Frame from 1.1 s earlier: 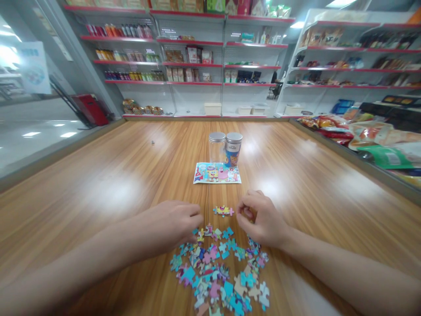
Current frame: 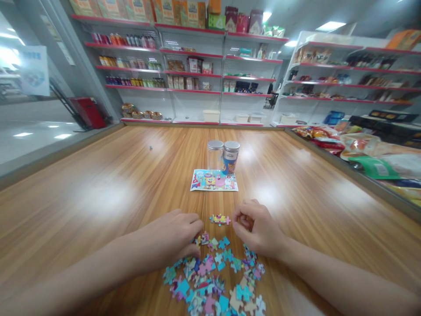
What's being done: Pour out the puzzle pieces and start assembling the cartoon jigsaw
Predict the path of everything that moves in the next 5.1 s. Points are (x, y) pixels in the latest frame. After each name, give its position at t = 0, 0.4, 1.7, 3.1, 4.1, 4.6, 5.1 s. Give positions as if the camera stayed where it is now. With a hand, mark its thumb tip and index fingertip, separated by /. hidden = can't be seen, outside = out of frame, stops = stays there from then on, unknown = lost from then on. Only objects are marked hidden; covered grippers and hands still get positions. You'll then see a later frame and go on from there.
yellow puzzle piece: (198, 241) (198, 241) (219, 219) (233, 201) (215, 222) (205, 233) (207, 232)
left hand: (198, 250)/(194, 243) (198, 253)/(193, 244) (212, 221)/(222, 213) (213, 246)/(228, 233) (204, 228)/(213, 227) (202, 223)/(206, 225) (203, 229)/(210, 227)
right hand: (237, 224)/(238, 228) (236, 221)/(237, 225) (225, 219)/(227, 222) (235, 199)/(233, 204) (230, 216)/(226, 217) (228, 234)/(227, 238) (228, 228)/(223, 230)

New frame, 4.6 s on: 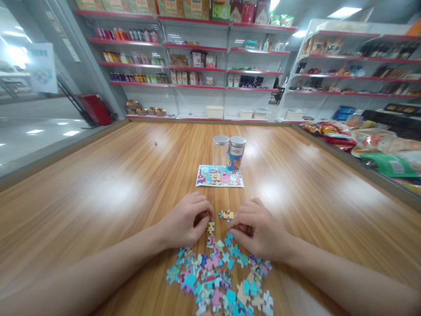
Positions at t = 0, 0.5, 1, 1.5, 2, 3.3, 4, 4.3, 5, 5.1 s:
yellow puzzle piece: (211, 227) (213, 226) (214, 222) (213, 217) (213, 213) (219, 214) stops
left hand: (208, 218)/(212, 220) (209, 224)/(216, 222) (210, 221)/(215, 219) (213, 220)/(215, 216) (212, 215)/(212, 212) (218, 208)/(222, 209) (218, 206)/(221, 209) (212, 209)/(222, 215) (215, 212)/(221, 210) (219, 218)/(223, 211)
right hand: (234, 229)/(233, 233) (234, 224)/(229, 225) (233, 219)/(231, 217) (234, 219)/(232, 218) (233, 223)/(230, 223) (230, 222)/(231, 223) (230, 221)/(231, 222) (231, 220)/(231, 221) (231, 222)/(229, 216) (232, 222)/(231, 217)

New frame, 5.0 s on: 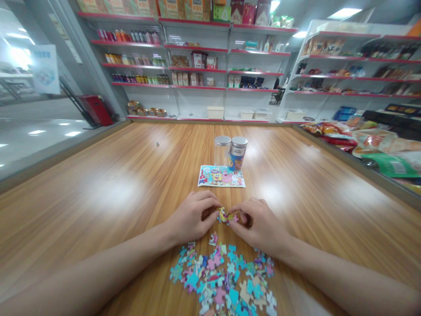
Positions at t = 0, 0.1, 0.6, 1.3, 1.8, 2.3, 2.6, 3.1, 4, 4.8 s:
left hand: (217, 212)/(223, 210) (221, 218)/(225, 211) (223, 221)/(223, 217) (218, 219)/(224, 223) (216, 210)/(220, 215) (201, 188)/(197, 201) (208, 206)/(189, 220) (198, 214)/(209, 216) (181, 178)/(208, 172) (202, 210)/(205, 210)
right hand: (233, 222)/(231, 216) (234, 222)/(232, 217) (233, 222)/(234, 221) (234, 221)/(232, 223) (235, 220)/(234, 223) (236, 221)/(235, 225) (236, 224)/(235, 227) (236, 224)/(237, 230) (235, 233)/(238, 239) (234, 225)/(234, 230)

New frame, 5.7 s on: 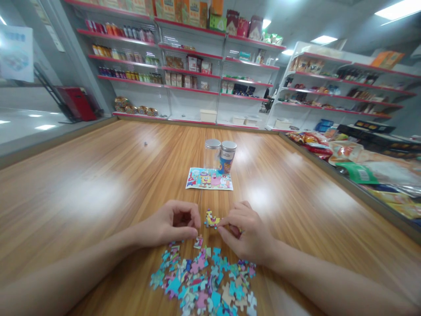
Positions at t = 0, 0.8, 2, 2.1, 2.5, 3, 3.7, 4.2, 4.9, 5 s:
peach puzzle piece: hidden hidden (227, 292) (227, 292) (227, 291) (225, 293) (215, 236) hidden hidden hidden
left hand: (199, 236)/(197, 231) (197, 288)/(208, 258) (194, 296)/(209, 261) (195, 298)/(209, 261) (195, 303)/(207, 261) (196, 299)/(205, 259) (210, 240)/(209, 236) (207, 244)/(203, 244) (202, 216)/(192, 226) (203, 229)/(198, 235)
right hand: (222, 227)/(223, 233) (223, 227)/(224, 232) (229, 308)/(227, 288) (229, 314)/(226, 287) (228, 313)/(227, 288) (228, 315)/(226, 290) (221, 237)/(223, 246) (222, 235)/(225, 241) (241, 282)/(249, 277) (234, 282)/(244, 277)

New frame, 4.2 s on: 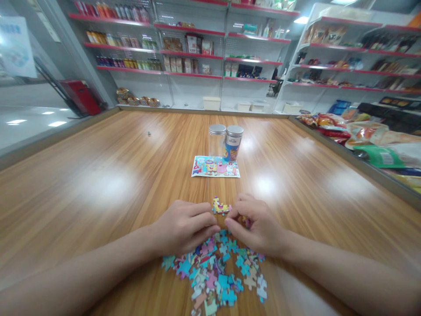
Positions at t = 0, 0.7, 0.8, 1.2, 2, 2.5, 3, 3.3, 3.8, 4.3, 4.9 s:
pile of loose colorful puzzle pieces: (215, 269) (215, 269) (215, 269) (220, 271) (223, 272) (219, 273) (226, 265) (224, 267) (217, 265) (216, 257) (216, 257)
left hand: (214, 229)/(210, 230) (208, 203)/(198, 213) (210, 216)/(205, 221) (217, 284)/(229, 267) (220, 288)/(230, 273) (219, 273)/(238, 266) outside/(237, 293) (218, 298)/(235, 266) (222, 216)/(225, 221) (205, 197)/(204, 208) (203, 206)/(210, 208)
right hand: (229, 221)/(232, 227) (249, 265)/(258, 261) (243, 265)/(252, 261) (249, 252)/(258, 249) (248, 273)/(251, 259) (251, 270)/(251, 266) (245, 283)/(243, 267) (243, 285)/(249, 277) (242, 238)/(251, 243) (244, 229)/(243, 229) (246, 218)/(245, 220)

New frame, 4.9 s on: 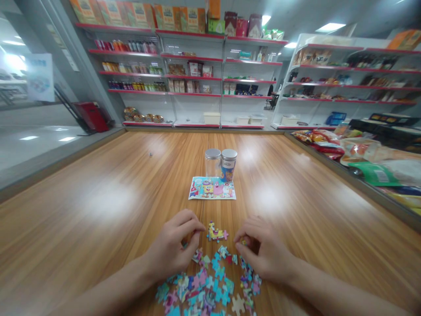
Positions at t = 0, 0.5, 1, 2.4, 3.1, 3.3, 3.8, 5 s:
pile of loose colorful puzzle pieces: (210, 286) (212, 299) (218, 296) (210, 314) (211, 310) (205, 313) outside (205, 305)
left hand: (198, 232)/(205, 234) (201, 268)/(216, 268) (201, 309)/(219, 308) (216, 298)/(217, 294) outside/(220, 295) (211, 285)/(224, 277) (214, 283)/(221, 279) (210, 238)/(214, 238)
right hand: (241, 244)/(240, 246) (241, 314)/(239, 296) (234, 289)/(243, 285) outside outside outside outside outside

